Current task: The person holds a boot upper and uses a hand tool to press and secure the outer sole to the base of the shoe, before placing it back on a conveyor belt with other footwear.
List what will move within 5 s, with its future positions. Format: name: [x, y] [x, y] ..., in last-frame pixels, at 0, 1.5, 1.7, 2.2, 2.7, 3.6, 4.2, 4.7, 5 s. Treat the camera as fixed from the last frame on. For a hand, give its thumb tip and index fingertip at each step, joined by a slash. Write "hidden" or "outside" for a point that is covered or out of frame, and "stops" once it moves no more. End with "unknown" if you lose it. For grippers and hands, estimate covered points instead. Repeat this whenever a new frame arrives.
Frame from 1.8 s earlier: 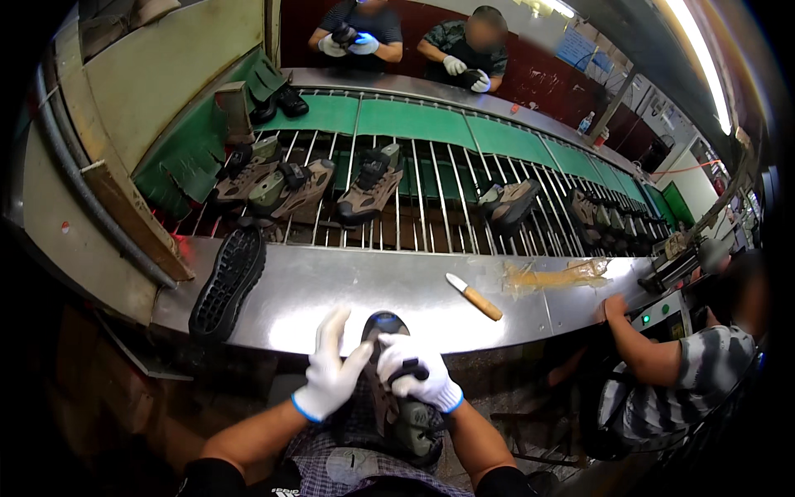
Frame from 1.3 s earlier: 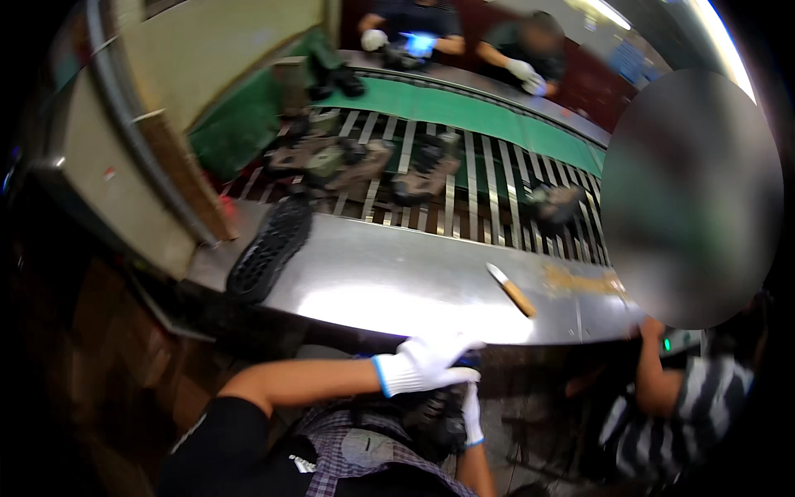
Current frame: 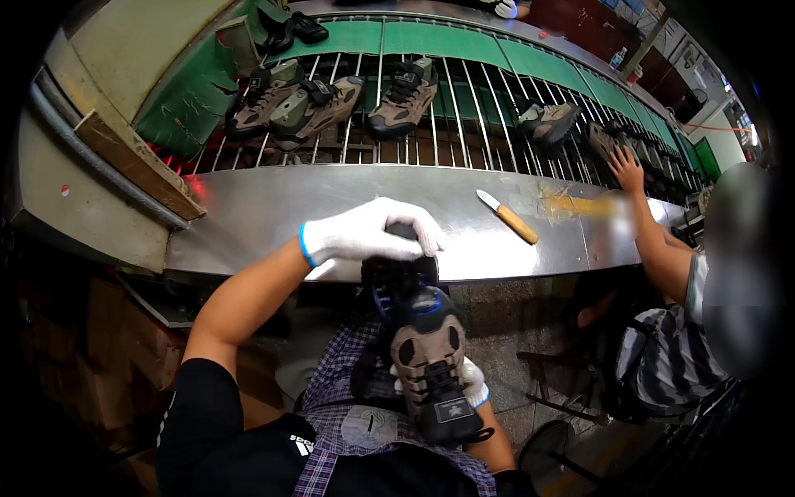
brown and black boot upper: [432, 360] [416, 355] [413, 349] [413, 354] [414, 357] [409, 363] [397, 364] [424, 358] [448, 359]
black rubber outer sole: [393, 283] [379, 291] [377, 289] [378, 287] [381, 291] [380, 297] [365, 318] [399, 314] [428, 322]
left hand: [416, 261]/[425, 253] [420, 268]/[418, 276] [421, 265]/[417, 274] [421, 258]/[416, 267] [420, 269]/[416, 280] [413, 285]/[417, 286] [352, 300]/[362, 290] [377, 295]/[423, 273] [430, 287]/[460, 278]
right hand: [462, 366]/[410, 346] [446, 349]/[389, 345] [442, 346]/[387, 342] [441, 353]/[390, 348] [442, 355]/[393, 348] [437, 360]/[392, 344] [429, 374]/[386, 354] [453, 365]/[398, 352] [466, 368]/[410, 367]

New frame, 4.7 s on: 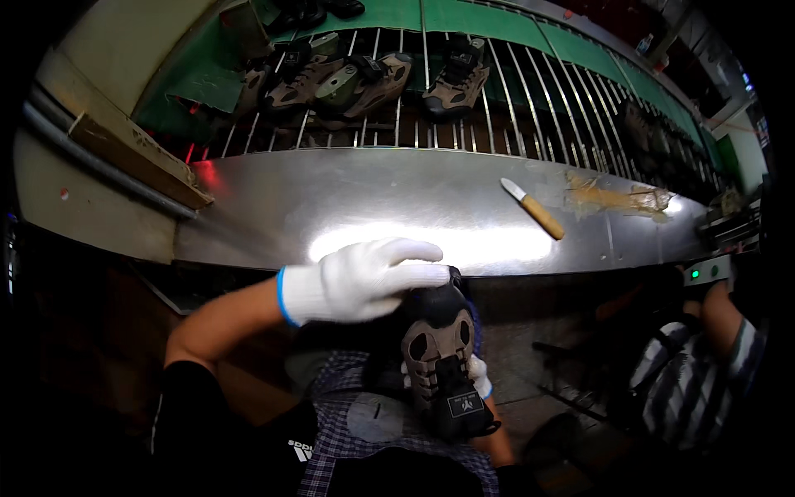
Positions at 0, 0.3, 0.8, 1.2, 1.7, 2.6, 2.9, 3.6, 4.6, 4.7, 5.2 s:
brown and black boot upper: [441, 358] [466, 359] [460, 357] [461, 364] [465, 363] [443, 360] [376, 341] [378, 343] [367, 358] stops
black rubber outer sole: [420, 308] [449, 318] [437, 319] [438, 325] [437, 329] [420, 315] [427, 309] [424, 324] [414, 338] [410, 331] [420, 354]
left hand: [397, 292]/[446, 274] [453, 285]/[485, 278] [445, 299]/[478, 269] [429, 331]/[468, 273] [425, 344]/[451, 276] [431, 344]/[455, 270] [362, 292]/[385, 229] [369, 298]/[387, 257] [399, 249]/[385, 264] [374, 234]/[378, 250] [338, 230]/[363, 212]
right hand: [470, 365]/[417, 345] [484, 366]/[427, 361] [469, 362]/[426, 352] [486, 363]/[432, 362] [488, 372]/[442, 373] [445, 344]/[416, 350] [406, 376]/[411, 338] [385, 251]/[388, 242] [402, 346]/[409, 292] [392, 370]/[407, 305] [343, 312]/[361, 223]

